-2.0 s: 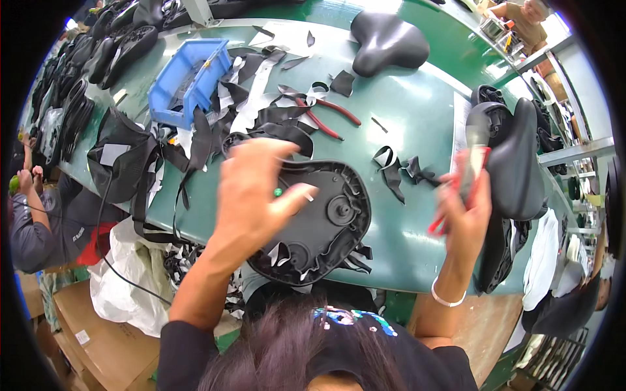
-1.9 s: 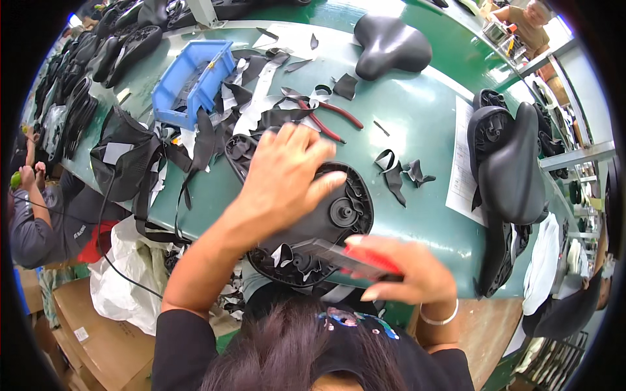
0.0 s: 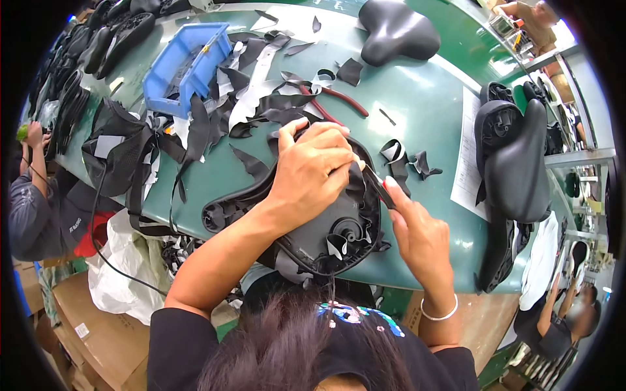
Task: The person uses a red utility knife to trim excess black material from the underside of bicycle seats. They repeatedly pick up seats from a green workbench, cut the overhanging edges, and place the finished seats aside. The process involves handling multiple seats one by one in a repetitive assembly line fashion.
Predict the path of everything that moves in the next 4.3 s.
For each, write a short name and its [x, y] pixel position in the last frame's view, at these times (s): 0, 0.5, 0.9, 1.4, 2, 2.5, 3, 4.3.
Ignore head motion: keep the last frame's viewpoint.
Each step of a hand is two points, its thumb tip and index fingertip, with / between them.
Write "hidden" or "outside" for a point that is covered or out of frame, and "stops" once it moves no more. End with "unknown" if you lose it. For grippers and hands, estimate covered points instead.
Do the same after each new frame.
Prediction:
red utility knife: [381, 191] [393, 196] [390, 179] [395, 221] [453, 218] [448, 45] [372, 180] [395, 172]
black bicycle seat: [311, 213] [320, 193] [328, 215] [318, 236] [310, 223] outside outside hidden
black bicycle seat: [396, 32] [396, 32] [396, 32] [396, 32] [396, 32] [396, 32] [350, 69] [305, 210]
black and white trim strip: [358, 164] [345, 147] [297, 177] [347, 197] [320, 162] [340, 168] [290, 203] hidden
left hand: [341, 162]/[348, 162] [341, 145]/[339, 140] [309, 157]/[311, 162] [350, 193]/[332, 170] [306, 167]/[293, 159] [304, 214]/[296, 196] [275, 66]/[306, 91] [275, 172]/[253, 145]
right hand: [399, 220]/[397, 185] [411, 226]/[404, 192] [415, 192]/[397, 167] [413, 246]/[399, 214] [431, 229]/[448, 208] [439, 38]/[442, 31] [392, 169]/[384, 151] [383, 196]/[415, 153]

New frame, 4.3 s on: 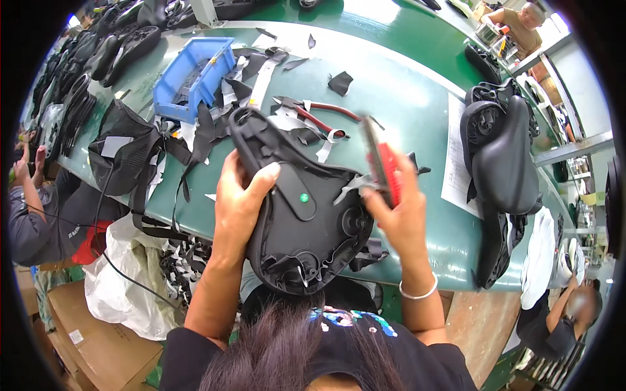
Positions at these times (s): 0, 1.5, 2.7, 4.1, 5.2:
red utility knife: [383, 168] [391, 250] [384, 184] [373, 210] [408, 31]
black bicycle seat: [301, 210] [317, 210] [316, 208] [314, 225] [290, 3]
black and white trim strip: [354, 186] [325, 174] [367, 166] [307, 166] hidden
left hand: [274, 169]/[254, 148] [319, 151]/[307, 142] [365, 177]/[351, 175] [282, 88]/[285, 117] [394, 191]/[395, 179]
right hand: [374, 192]/[400, 149] [393, 259]/[401, 224] [391, 214]/[392, 179] [392, 233]/[377, 198] [392, 31]/[398, 28]

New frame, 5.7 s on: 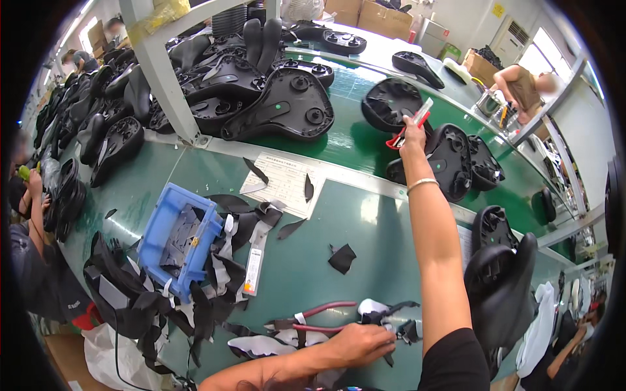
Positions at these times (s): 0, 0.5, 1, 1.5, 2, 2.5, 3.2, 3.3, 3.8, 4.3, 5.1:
red utility knife: [412, 124] [424, 322] [382, 368] outside [424, 348] [379, 377] [371, 372] [368, 378] [369, 385] [381, 370] [387, 361]
black bicycle seat: [393, 105] [376, 342] [321, 371] [306, 376] [315, 379] [306, 380] [305, 382] [310, 372] [304, 338] [332, 384] [320, 317]
black and white trim strip: hidden hidden hidden hidden [373, 366] [328, 356] [313, 381] [269, 379] [303, 330] [213, 368] hidden
left hand: [392, 348]/[391, 340] [316, 279]/[340, 274] [340, 342]/[330, 323] [288, 353]/[285, 338] [301, 366]/[281, 348] [338, 370]/[325, 372] [307, 375]/[320, 384] [260, 375]/[288, 386] [293, 318]/[288, 327] [126, 370]/[151, 386] [318, 387]/[299, 356]
right hand: [403, 113]/[408, 113] [414, 332]/[419, 320] [398, 372]/[386, 369] outside [392, 366]/[412, 336] [393, 382]/[385, 369] [378, 388]/[377, 371] [373, 389]/[374, 372] outside/[377, 374] [405, 373]/[381, 367] [387, 369]/[391, 349]

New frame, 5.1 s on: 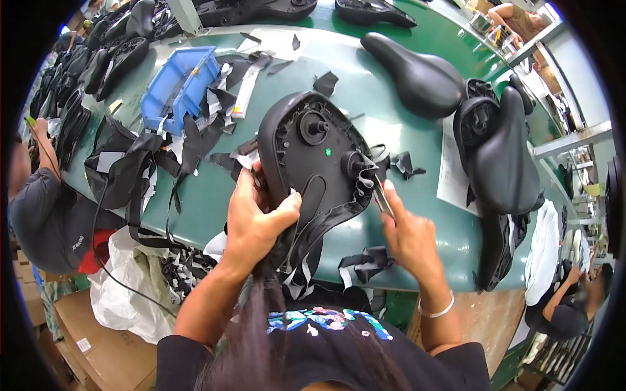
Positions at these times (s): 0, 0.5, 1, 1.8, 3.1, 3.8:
red utility knife: [384, 198] [403, 250] [452, 149] [357, 10] [417, 227] [395, 183]
black bicycle seat: [313, 171] [315, 186] [305, 164] [237, 17] stops
black bicycle seat: [372, 12] [372, 12] [372, 12] [372, 12] [333, 221] [287, 182]
left hand: [300, 194]/[281, 159] [329, 255]/[293, 210] [245, 153]/[258, 144] [366, 167]/[362, 164] [241, 178]/[231, 163] [278, 139]/[283, 136]
right hand: [385, 214]/[387, 179] [393, 251]/[413, 218] [442, 162]/[458, 137] [347, 8]/[355, 7] [400, 241]/[405, 232] [380, 207]/[387, 169]

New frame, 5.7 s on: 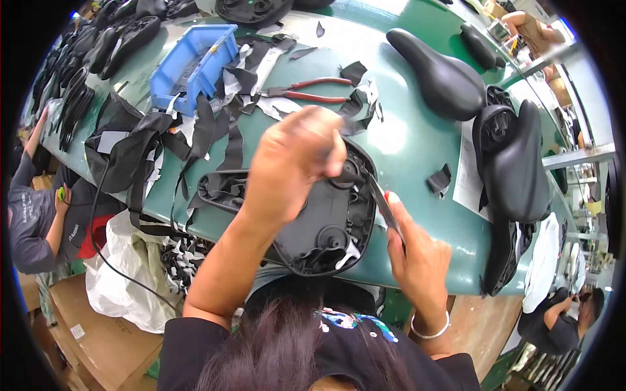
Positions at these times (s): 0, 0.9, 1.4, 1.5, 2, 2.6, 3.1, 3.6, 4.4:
red utility knife: [385, 208] [404, 210] [407, 240] [410, 261] [412, 223] [476, 42] [441, 29] [401, 139] [411, 200]
black bicycle seat: [308, 210] [334, 246] [336, 257] [341, 256] [332, 256] [346, 41] outside stops
black bicycle seat: [479, 46] [479, 46] [479, 46] [479, 46] [479, 46] [479, 46] outside [412, 61] [324, 166]
black and white trim strip: [328, 137] [185, 195] [379, 158] [353, 138] [306, 148] hidden hidden hidden hidden
left hand: [309, 131]/[327, 123] [96, 144]/[132, 183] [379, 181]/[383, 173] [341, 112]/[358, 115] [320, 197]/[304, 188] [391, 121]/[384, 123] [387, 125]/[382, 127] [350, 61]/[358, 71] [336, 110]/[329, 113]
right hand: [396, 239]/[394, 202] [433, 227]/[407, 202] [425, 268]/[414, 237] [418, 284]/[418, 253] [383, 251]/[417, 208] [461, 29]/[467, 27] [440, 18]/[449, 25] [418, 141]/[420, 106] [414, 221]/[404, 187]

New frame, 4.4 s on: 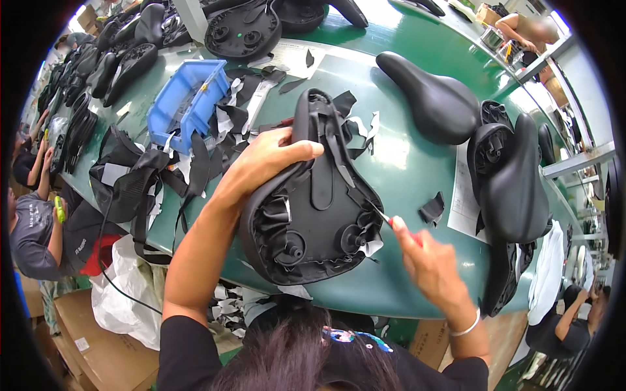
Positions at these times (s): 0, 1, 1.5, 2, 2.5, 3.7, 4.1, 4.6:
red utility knife: [401, 231] [384, 202] [385, 244] [378, 237] [378, 252] [399, 257] [402, 290] [398, 275]
black bicycle seat: [311, 205] [305, 252] [307, 253] [300, 252] [298, 259] [328, 272] [314, 299] [322, 283]
black and white trim strip: hidden [351, 228] [318, 201] [352, 207] [346, 209] [327, 219] [319, 179] [307, 230]
left hand: [318, 150]/[315, 150] [345, 224]/[332, 222] [308, 195]/[306, 213] [335, 188]/[326, 189] [325, 187]/[324, 187] [331, 216]/[321, 206] [307, 92]/[304, 131] [320, 237]/[295, 223]
right hand: [405, 250]/[392, 219] [374, 229]/[380, 180] [406, 271]/[392, 241] [395, 264]/[389, 231] [390, 278]/[388, 245] [421, 282]/[409, 251] [409, 309]/[409, 279] [392, 286]/[407, 261]

